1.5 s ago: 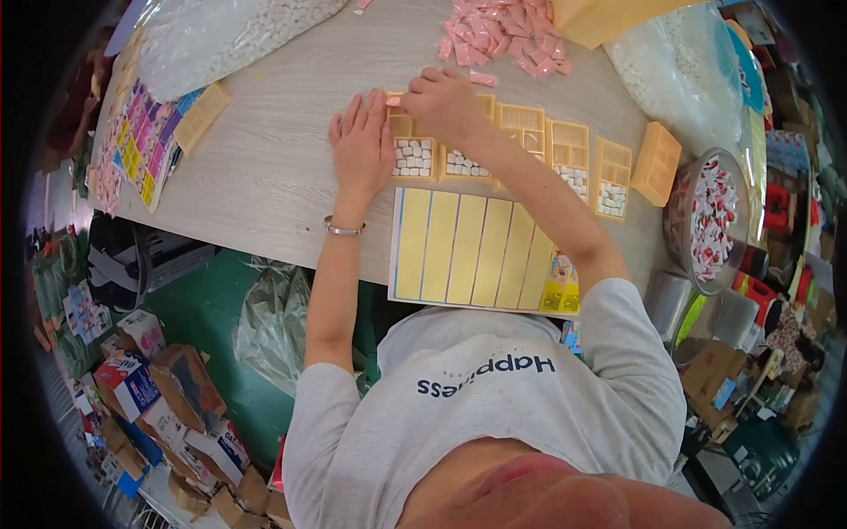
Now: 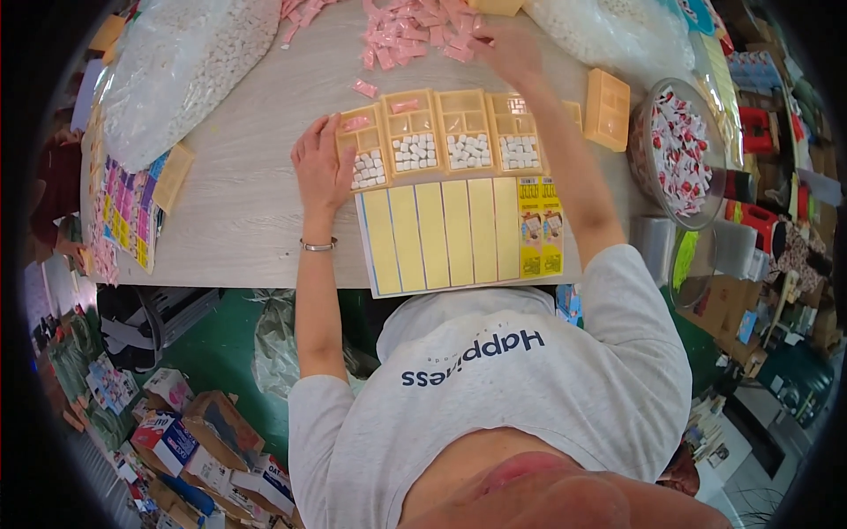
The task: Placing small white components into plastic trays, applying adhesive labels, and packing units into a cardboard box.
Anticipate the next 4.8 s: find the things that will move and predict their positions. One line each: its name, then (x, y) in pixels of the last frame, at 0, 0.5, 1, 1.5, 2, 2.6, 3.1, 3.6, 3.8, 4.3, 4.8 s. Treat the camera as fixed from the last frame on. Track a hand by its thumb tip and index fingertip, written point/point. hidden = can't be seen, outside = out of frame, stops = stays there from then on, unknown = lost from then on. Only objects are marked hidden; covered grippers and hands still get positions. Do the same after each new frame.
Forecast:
small pink packet: (458, 54) (463, 100) stops
small pink packet: hidden (455, 54) (507, 102) stops
small pink packet: hidden hidden hidden (495, 43) (564, 114) stops
bunch of yellow-green plastic sticks: hidden hidden hidden hidden hidden hidden (698, 249) (701, 237) (603, 218) (514, 169) (513, 163)
left hand: (354, 145)/(336, 115) (350, 148)/(329, 117) (351, 145)/(331, 114) (348, 140)/(337, 113) (340, 137)/(335, 117) (381, 159)/(434, 106) (652, 245)/(660, 251) (671, 209)/(678, 228) (607, 171)/(638, 194) (500, 135)/(532, 130) (496, 133)/(516, 121)
right hand: (471, 44)/(478, 42) (460, 52)/(479, 56) (514, 102)/(512, 98) (496, 60)/(497, 54) (577, 125)/(577, 113) (681, 241)/(684, 242) (700, 247)/(697, 247) (705, 237)/(700, 224) (615, 198)/(610, 191) (522, 181)/(531, 181) (561, 134)/(557, 126)

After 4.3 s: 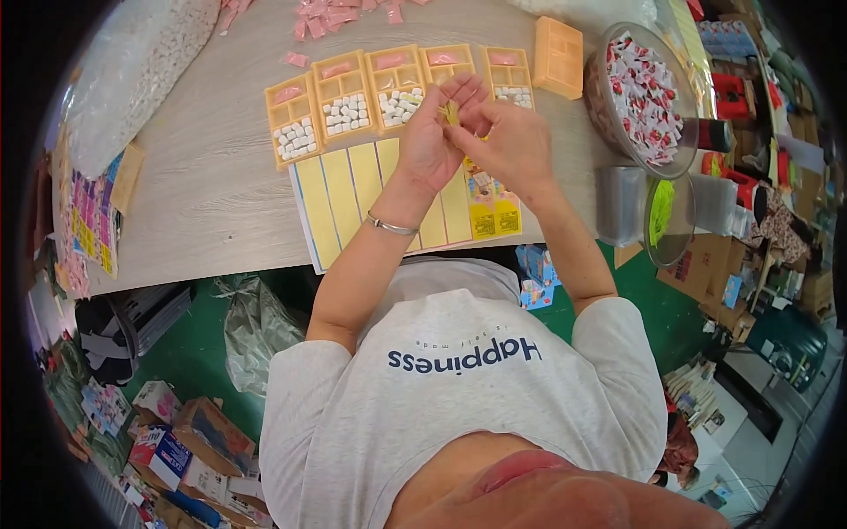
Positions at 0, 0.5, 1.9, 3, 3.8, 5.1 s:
bunch of yellow-green plastic sticks: (450, 116) (451, 113) (406, 100) (280, 105) hidden hidden
left hand: (432, 83)/(469, 75) (429, 83)/(450, 69) (403, 77)/(400, 53) (302, 86)/(292, 60) (290, 103)/(305, 89) (327, 111)/(302, 74)
right hand: (458, 127)/(470, 127) (502, 76)/(497, 69) (459, 49)/(458, 43) (359, 80)/(354, 75) (342, 72)/(339, 68) (621, 98)/(626, 91)

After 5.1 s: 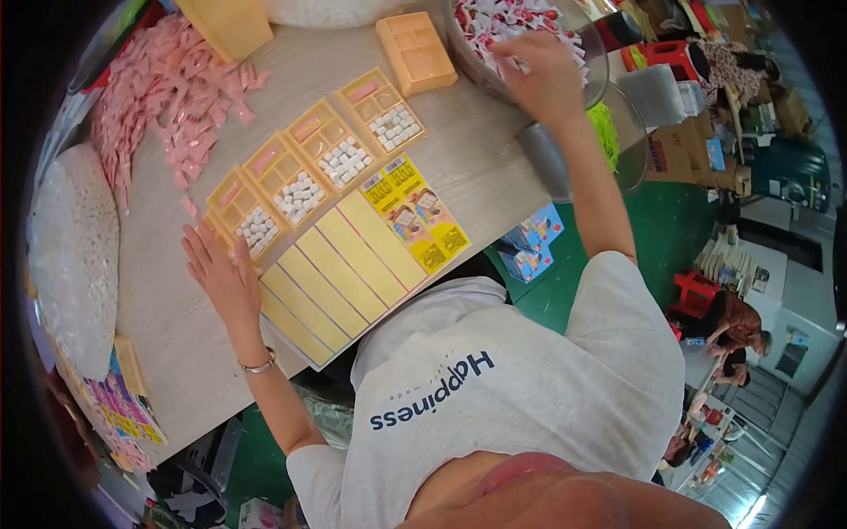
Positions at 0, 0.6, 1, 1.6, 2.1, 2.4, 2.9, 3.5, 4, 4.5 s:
strawberry-print sachet: hidden (553, 35) (421, 119) (357, 83) (373, 81) (371, 82) stops
strawberry-print sachet: hidden hidden hidden hidden hidden (494, 45) (438, 105) (317, 117) (311, 124) (311, 124)
strawberry-print sachet: hidden hidden hidden hidden hidden hidden hidden (497, 52) (343, 173) (279, 148)
left hand: (243, 235)/(204, 217) (322, 218)/(319, 184) (397, 154)/(389, 135) (354, 84)/(350, 89) (371, 83)/(365, 80) (421, 62)/(419, 53) (418, 93)/(412, 91) (308, 114)/(302, 114) (319, 180)/(319, 178) (262, 160)/(255, 162)
right hand: (499, 58)/(500, 47) (545, 35)/(544, 31) (439, 100)/(427, 91) (504, 29)/(503, 22) (490, 40)/(495, 34) (494, 46)/(495, 37) (518, 63)/(506, 48) (501, 56)/(481, 47) (334, 178)/(328, 187) (280, 138)/(298, 128)

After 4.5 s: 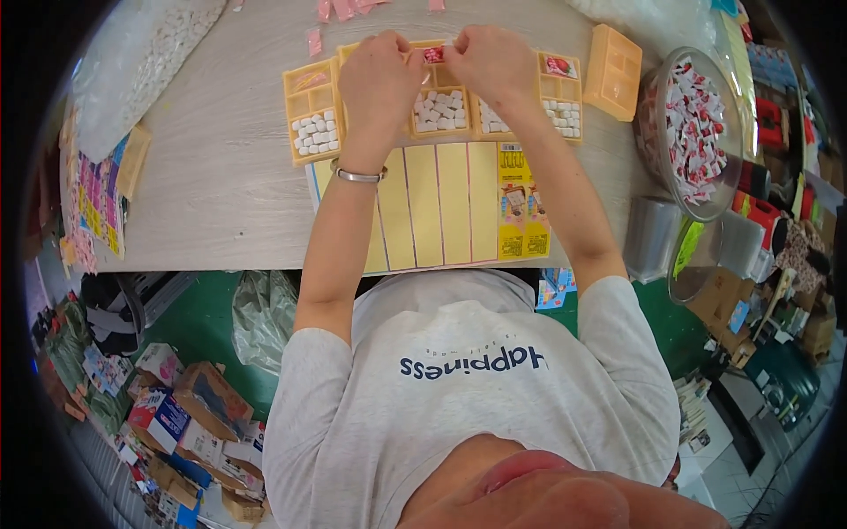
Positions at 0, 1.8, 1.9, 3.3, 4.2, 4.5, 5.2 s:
clear plastic lid: hidden hidden hidden hidden hidden (647, 227) (686, 280)
left hand: (416, 54)/(406, 51) (293, 78)/(291, 77) (293, 78)/(291, 78) (339, 117)/(319, 71) (314, 200)/(328, 220) (403, 202)/(409, 220) (477, 247)/(482, 197)
right hand: (446, 48)/(465, 51) (675, 93)/(680, 93) (678, 94)/(683, 94) (380, 54)/(379, 45) (647, 243)/(651, 241) (646, 237)/(641, 236) (688, 271)/(691, 265)

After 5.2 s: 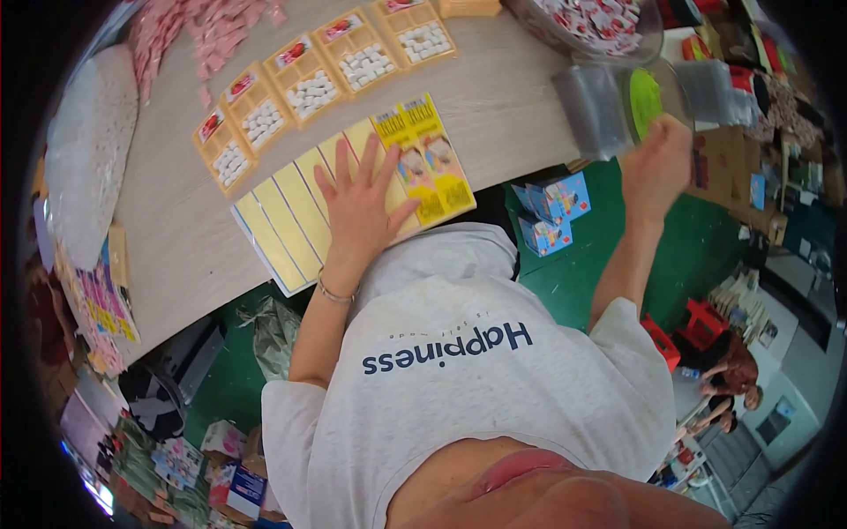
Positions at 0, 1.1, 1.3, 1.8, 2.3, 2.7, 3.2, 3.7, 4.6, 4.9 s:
yellow label backing sheet: (355, 192) (355, 192) (355, 192) (345, 208) (351, 208) (351, 211) (342, 240) (351, 214) stops
yellow printed label: (409, 165) (409, 165) (409, 165) (406, 194) (411, 191) (412, 196) (400, 208) (404, 186) stops
clear plastic lid: (648, 132) (419, 32) (431, 45) stops
left hand: (414, 196)/(394, 147) (417, 122)/(387, 75) (401, 171)/(351, 133) (374, 138)/(364, 139) (374, 135)/(366, 136) (380, 145)/(369, 144) (371, 208)/(368, 214) (362, 145)/(365, 150) (365, 140)/(365, 144) (366, 138)/(365, 142)
right hand: (648, 123)/(650, 118) (443, 36)/(443, 17) (429, 88)/(418, 61) (405, 142)/(385, 129) (415, 142)/(392, 134) (404, 141)/(395, 132) (437, 180)/(430, 181) (395, 144)/(369, 139) (413, 143)/(391, 140) (401, 132)/(389, 122)

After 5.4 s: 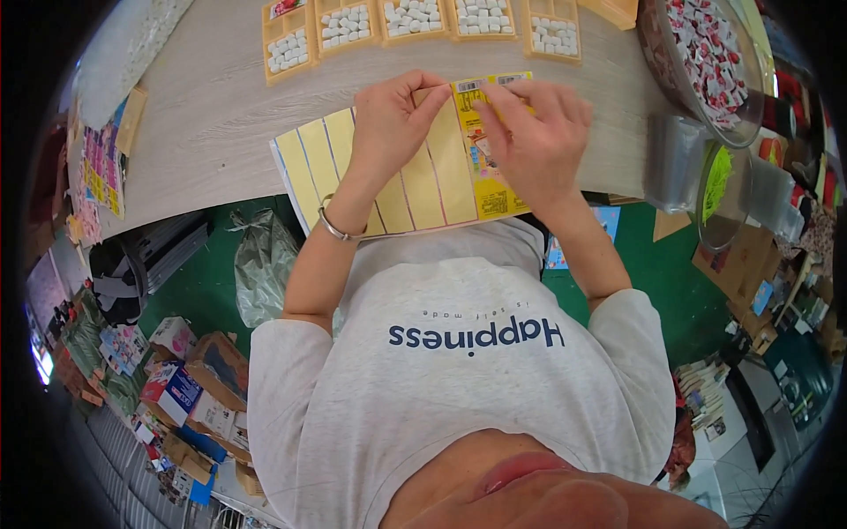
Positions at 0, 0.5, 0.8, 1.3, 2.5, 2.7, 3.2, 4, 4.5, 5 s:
orange compartment tray: (553, 24) (553, 24) (553, 24) (553, 24) (553, 24) outside (574, 73) (574, 73) (590, 86) (615, 76)
yellow label backing sheet: (408, 159) (403, 201) (404, 202) (416, 202) (410, 140) stops
yellow printed label: (482, 151) (467, 153) (469, 159) (491, 195) (606, 300) (573, 238) (604, 74) (576, 61) (593, 78) (611, 73)
clear plastic lid: (553, 24) (553, 24) (553, 24) (553, 24) (553, 24) outside (574, 73) (574, 73) (590, 86) (615, 76)
strawberry-print sachet: hidden hidden hidden hidden hidden hidden hidden (580, 39) (602, 59) (625, 40)
left hand: (448, 93)/(448, 90) (446, 122)/(448, 114) (452, 127)/(450, 120) (455, 131)/(465, 132) (501, 47)/(494, 24) (578, 44)/outside (584, 126)/(595, 65) (565, 53)/(538, 47) (582, 70)/(559, 53) (594, 70)/(584, 52)
right hand: (481, 111)/(499, 86) (456, 123)/(451, 111) (462, 126)/(456, 119) (487, 130)/(475, 124) (651, 306)/(671, 301) (653, 243)/(661, 225) (633, 106)/(633, 99) (598, 70)/(609, 73) (597, 88)/(618, 94) (626, 97)/(622, 82)

